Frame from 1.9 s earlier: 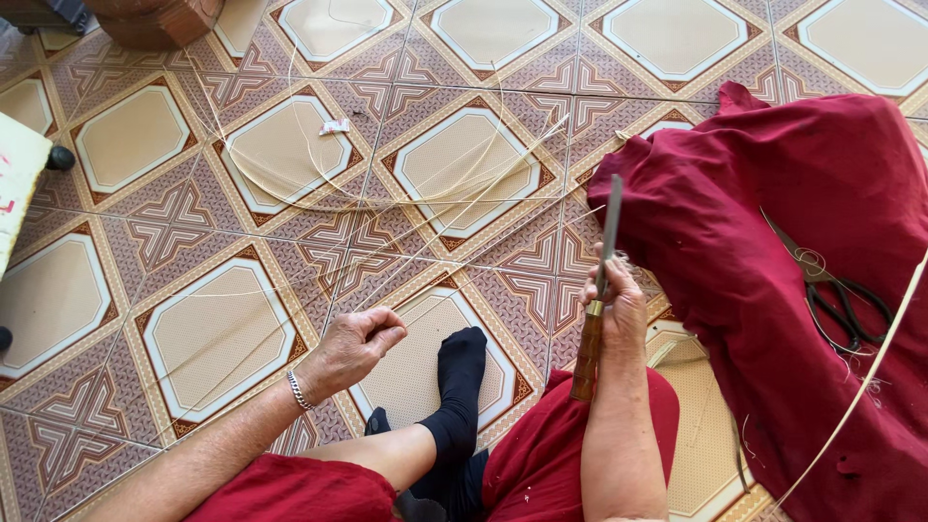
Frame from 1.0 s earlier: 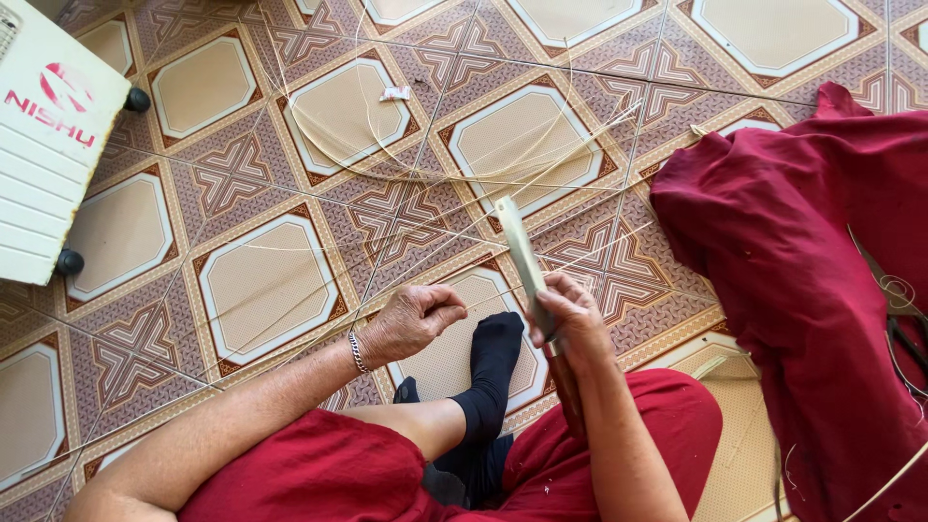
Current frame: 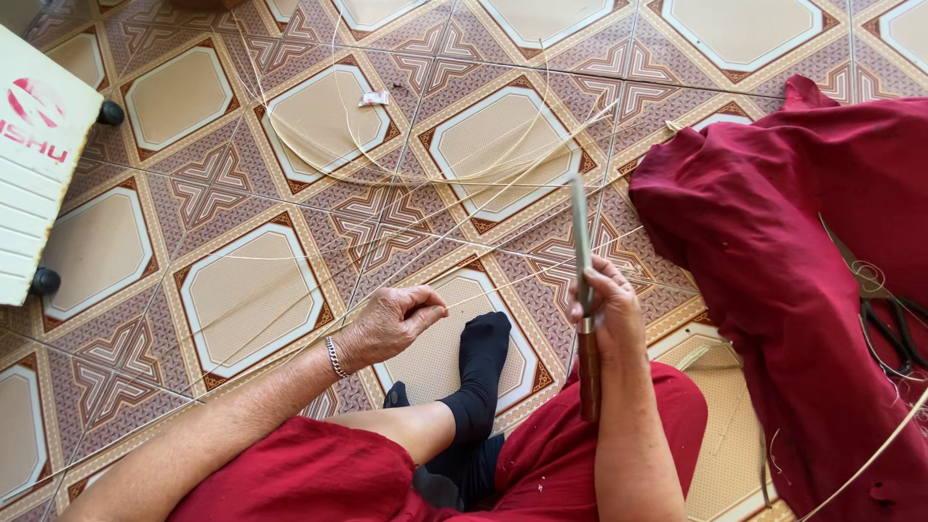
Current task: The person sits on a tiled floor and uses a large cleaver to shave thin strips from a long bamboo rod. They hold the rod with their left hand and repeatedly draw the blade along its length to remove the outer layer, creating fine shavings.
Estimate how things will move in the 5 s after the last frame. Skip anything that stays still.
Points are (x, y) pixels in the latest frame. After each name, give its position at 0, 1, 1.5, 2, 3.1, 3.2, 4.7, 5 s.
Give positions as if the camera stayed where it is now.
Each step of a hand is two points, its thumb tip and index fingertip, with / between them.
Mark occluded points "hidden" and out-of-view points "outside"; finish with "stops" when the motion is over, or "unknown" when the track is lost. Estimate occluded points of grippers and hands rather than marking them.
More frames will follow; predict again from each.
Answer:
cleaver with wooden handle: (586, 297) (653, 286) (613, 292) (617, 297) (559, 321) (618, 317) (733, 387) (726, 393)
long thin bamboo strip: (450, 306) (208, 117) (74, 98) (204, 251) (444, 277) (440, 267) (556, 264) (555, 271)
left hand: (441, 312)/(443, 311) (220, 114)/(215, 115) outside (132, 230)/(156, 229) (455, 277)/(453, 277) (448, 268)/(443, 270) (684, 332)/(684, 317) (684, 340)/(682, 332)
right hand: (589, 271)/(583, 258) (671, 249)/(658, 239) (616, 260)/(603, 246) (645, 256)/(602, 232) (588, 295)/(536, 301) (656, 297)/(607, 249) (797, 405)/(712, 338) (783, 407)/(698, 342)

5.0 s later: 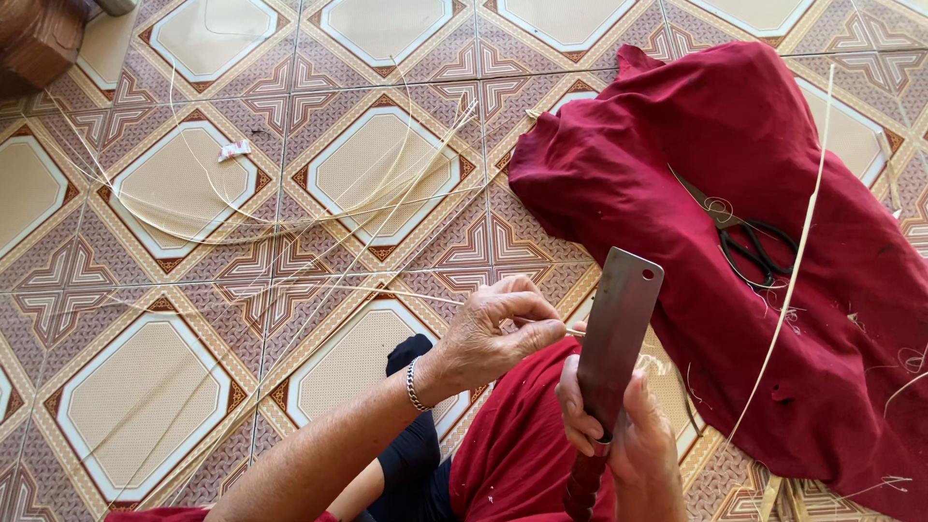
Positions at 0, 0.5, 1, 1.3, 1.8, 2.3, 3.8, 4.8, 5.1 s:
cleaver with wooden handle: (609, 370) (616, 373) (613, 377) (613, 378) (609, 375) (625, 367) (580, 358) (563, 379) (512, 467)
long thin bamboo strip: (435, 299) (435, 315) (436, 307) (435, 305) (435, 294) (436, 304) (454, 329) (466, 314) (470, 353)
left hand: (561, 333)/(559, 326) (569, 339)/(572, 329) (570, 343)/(575, 333) (571, 347)/(576, 338) (571, 353)/(569, 346) (557, 341)/(555, 333) (551, 340)/(551, 332) (508, 355)/(511, 347) (498, 415)/(508, 397)
right hand: (651, 371)/(580, 328) (662, 374)/(577, 371) (656, 376)/(575, 370) (654, 379)/(576, 372) (648, 377)/(572, 367) (668, 371)/(587, 336) (617, 361)/(546, 338) (600, 381)/(533, 355) (607, 484)/(526, 433)

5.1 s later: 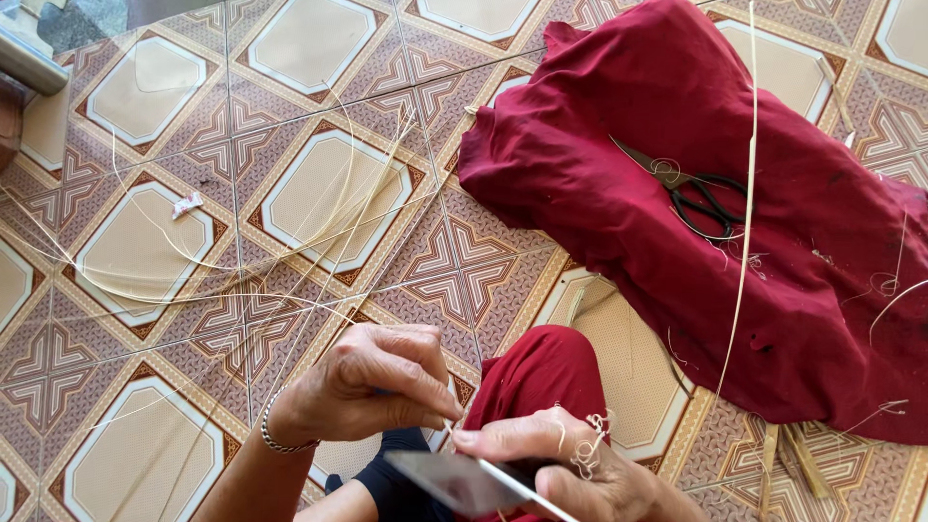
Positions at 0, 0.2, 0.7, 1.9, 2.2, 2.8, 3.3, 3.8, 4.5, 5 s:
cleaver with wooden handle: (464, 486) (444, 509) (559, 455) (640, 260) (643, 236) (599, 238) (608, 253) (649, 231) (563, 264) (539, 287)
long thin bamboo strip: (406, 377) (409, 375) (419, 376) (423, 286) (413, 275) (407, 259) (428, 247) (422, 258) (457, 267) (461, 279)
left hand: (445, 435)/(452, 414) (441, 451)/(449, 428) (458, 418)/(458, 389) (421, 289)/(435, 286) (403, 283)/(414, 276) (403, 266)/(410, 260) (420, 260)/(426, 257) (414, 269)/(419, 262) (446, 279)/(448, 273) (452, 283)/(458, 284)
right hand: (558, 486)/(479, 446) (554, 507)/(466, 466) (582, 437)/(510, 439) (671, 231)/(615, 220) (674, 205)/(624, 205) (637, 208)/(562, 195) (652, 222)/(589, 204) (708, 210)/(634, 183) (596, 224)/(539, 249) (564, 252)/(500, 256)

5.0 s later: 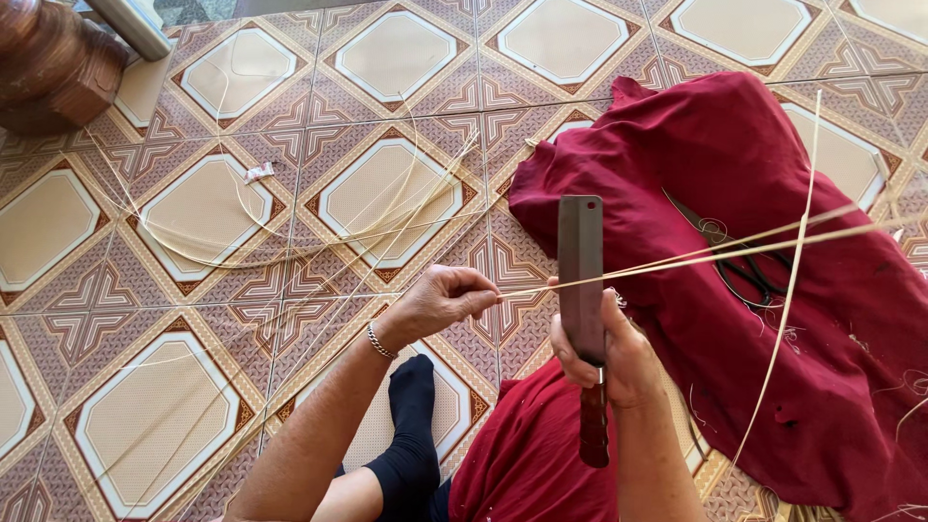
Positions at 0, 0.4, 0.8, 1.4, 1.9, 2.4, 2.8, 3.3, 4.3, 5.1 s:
cleaver with wooden handle: (584, 316) (561, 329) (566, 329) (555, 329) (533, 332) (562, 317) (532, 329) (517, 335) (533, 327) (501, 339)
long thin bamboo strip: (508, 296) (516, 301) (519, 302) (513, 299) (515, 298) (494, 291) (508, 295) (502, 294) (479, 289) (486, 295)
left hand: (496, 298)/(500, 300) (510, 308)/(507, 309) (505, 308)/(510, 308) (499, 304)/(501, 303) (510, 301)/(508, 304) (484, 299)/(481, 299) (498, 300)/(494, 303) (496, 297)/(488, 304) (462, 295)/(448, 306) (480, 297)/(473, 301)
right hand: (616, 287)/(550, 280) (589, 301)/(528, 289) (595, 300)/(534, 293) (585, 298)/(529, 291) (555, 301)/(509, 331) (590, 283)/(534, 269) (554, 293)/(502, 292) (533, 299)/(498, 341) (551, 289)/(505, 284) (516, 296)/(478, 328)

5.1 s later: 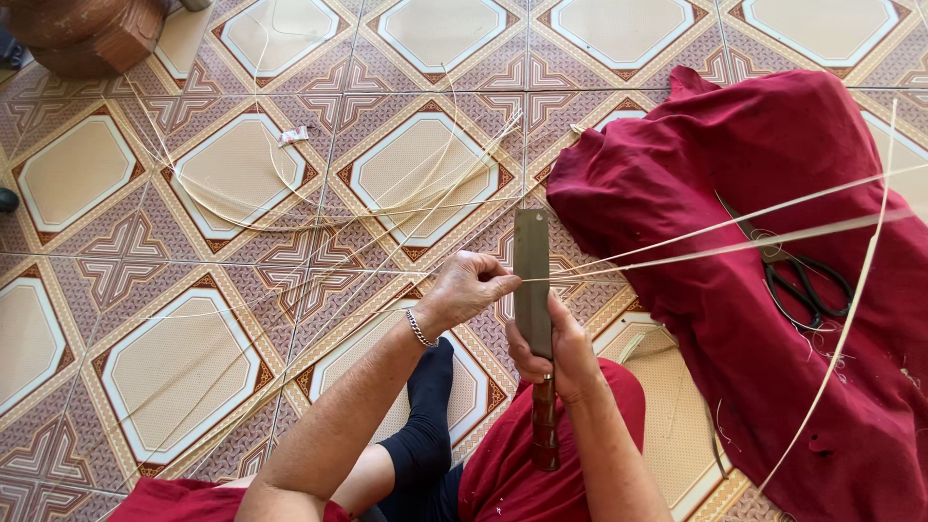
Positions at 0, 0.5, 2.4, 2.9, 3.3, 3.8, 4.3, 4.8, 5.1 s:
cleaver with wooden handle: (536, 326) (568, 311) (467, 367) (489, 350) (534, 310) (535, 284) (525, 267) (517, 256) (517, 260)
long thin bamboo strip: (525, 280) (500, 265) (417, 311) (367, 282) (384, 264) (386, 254) (379, 248) (388, 236) (396, 236)
bunch of thin bamboo strips: (352, 216) (352, 216) (352, 216) (352, 216) (352, 216) (352, 216) (352, 216) (372, 225) (368, 220)
left hand: (518, 281)/(510, 285) (488, 272)/(486, 276) unknown
right hand: (556, 284)/(513, 312) (592, 272)/(542, 258) (453, 321)/(458, 371) (492, 312)/(468, 320) (552, 268)/(518, 274) (554, 247)/(518, 251) (541, 232)/(509, 239) (532, 223)/(503, 231) (532, 226)/(504, 234)

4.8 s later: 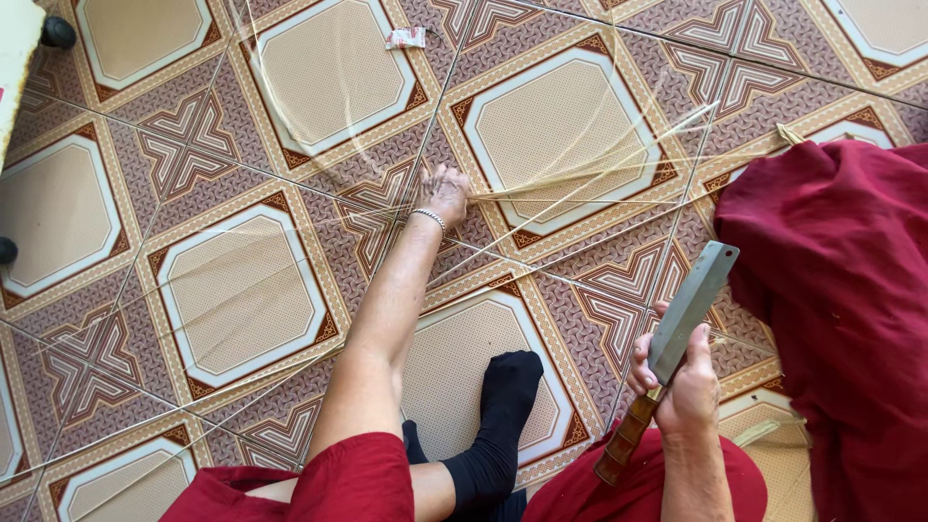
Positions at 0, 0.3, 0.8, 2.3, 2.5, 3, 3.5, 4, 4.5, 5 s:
cleaver with wooden handle: (668, 355) (664, 356) (639, 373) (608, 388) (613, 402) (548, 469) (761, 441) (549, 489) (517, 493) (544, 471)
long thin bamboo strip: (500, 258) (511, 260) (546, 282) (530, 324) (494, 321) (499, 403) (431, 426) (465, 412) (469, 436) (467, 438)
bunch of thin bamboo strips: (467, 197) (464, 191) (487, 200) (694, 303) (499, 304) (425, 313) stops
left hand: (467, 204)/(462, 187) (465, 196)/(467, 195) (527, 217)/(537, 202) (800, 404)/(837, 398) (553, 364)/(550, 357) (495, 424)/(499, 408) (411, 424)/(422, 426) (455, 423)/(456, 417) (462, 454)/(467, 438) (451, 451)/(454, 440)
right hand: (709, 325)/(657, 308) (704, 325)/(654, 309) (685, 333)/(656, 325) (616, 354)/(616, 343) (627, 369)/(620, 365) (555, 454)/(554, 377) (790, 427)/(817, 383) (555, 465)/(546, 402) (518, 465)/(515, 431) (549, 446)/(550, 414)

